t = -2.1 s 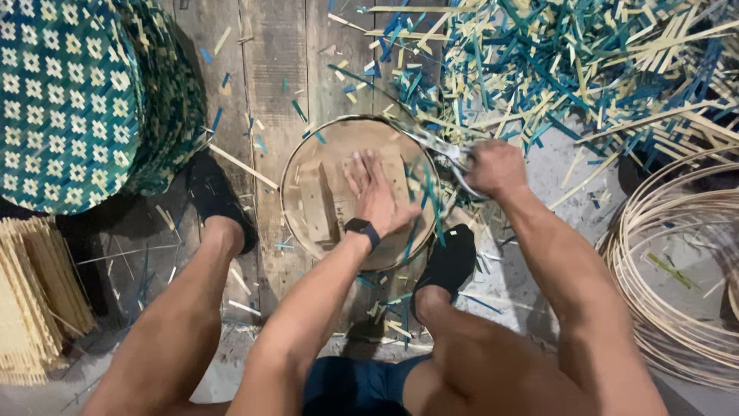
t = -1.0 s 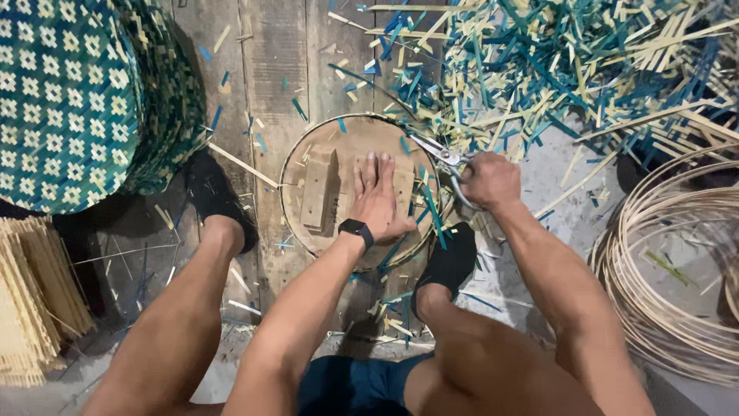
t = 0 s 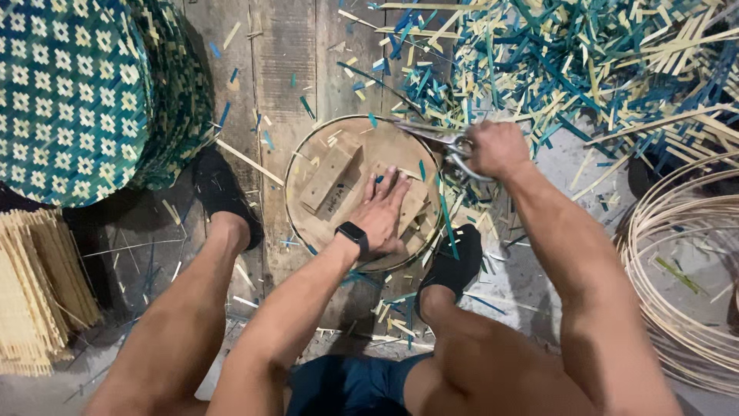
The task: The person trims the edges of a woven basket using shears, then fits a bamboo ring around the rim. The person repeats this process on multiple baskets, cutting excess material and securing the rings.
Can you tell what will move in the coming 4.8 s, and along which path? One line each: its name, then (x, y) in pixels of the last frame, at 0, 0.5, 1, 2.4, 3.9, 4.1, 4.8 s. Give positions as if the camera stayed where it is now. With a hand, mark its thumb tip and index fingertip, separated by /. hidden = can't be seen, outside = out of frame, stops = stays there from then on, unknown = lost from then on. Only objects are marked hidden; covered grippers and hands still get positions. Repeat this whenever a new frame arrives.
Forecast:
metal shears: (450, 143) (539, 149) stops
round wooden mold: (363, 193) (371, 197) (372, 197) (365, 189) (419, 165) (424, 186) (449, 246)
rimmed woven basket: (363, 193) (365, 202) (361, 203) (372, 187) (409, 130) (415, 134) (335, 86)
left hand: (399, 243)/(405, 179) (413, 137)/(411, 123) (421, 143)/(411, 134) (297, 210)/(295, 225) (353, 202)/(334, 168) (329, 182)/(322, 154) (309, 157)/(316, 149)
right hand: (470, 151)/(478, 141) (496, 196)/(524, 177) (442, 195)/(447, 191) (436, 213)/(441, 206) (453, 163)/(430, 143) (472, 191)/(452, 171) (509, 264)/(483, 236)

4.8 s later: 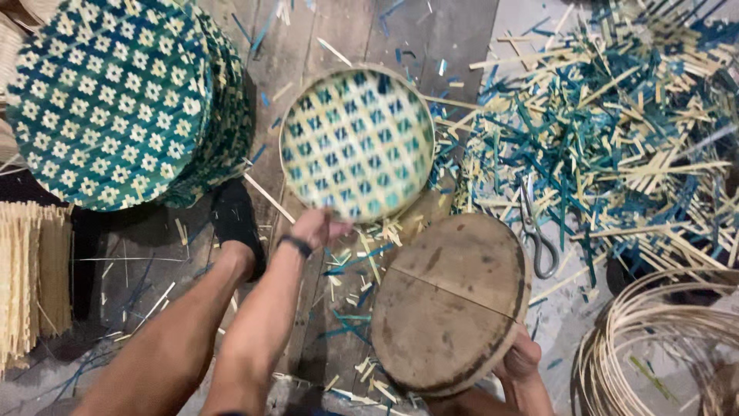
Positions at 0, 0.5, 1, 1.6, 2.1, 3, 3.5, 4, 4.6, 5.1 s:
round wooden mold: (450, 303) (404, 212) (418, 218) hidden hidden hidden hidden hidden hidden hidden
rimmed woven basket: (357, 146) outside stops
round teal patterned woven mat: (110, 104) (110, 104) (115, 111) (411, 203) (408, 202) (413, 218) stops
bamboo ring: hidden hidden hidden hidden hidden outside (596, 186) (489, 187) outside outside
left hand: (330, 202)/(336, 196) (243, 147)/(204, 116) (164, 129)/(160, 133) (396, 277)/(392, 243) (324, 206)/(318, 204) (287, 170)/(256, 153) (425, 211)/(463, 221) (376, 280)/(407, 281) (367, 343)/(398, 362) (397, 284)/(383, 332)
right hand: (506, 327)/(483, 298) (456, 244)/(436, 230) (459, 265)/(451, 258) (477, 240)/(481, 230) (487, 230)/(509, 223) (664, 386)/(669, 387) (688, 398)/(669, 366) (453, 331)/(501, 260) (400, 380)/(513, 367) (405, 320)/(455, 334)

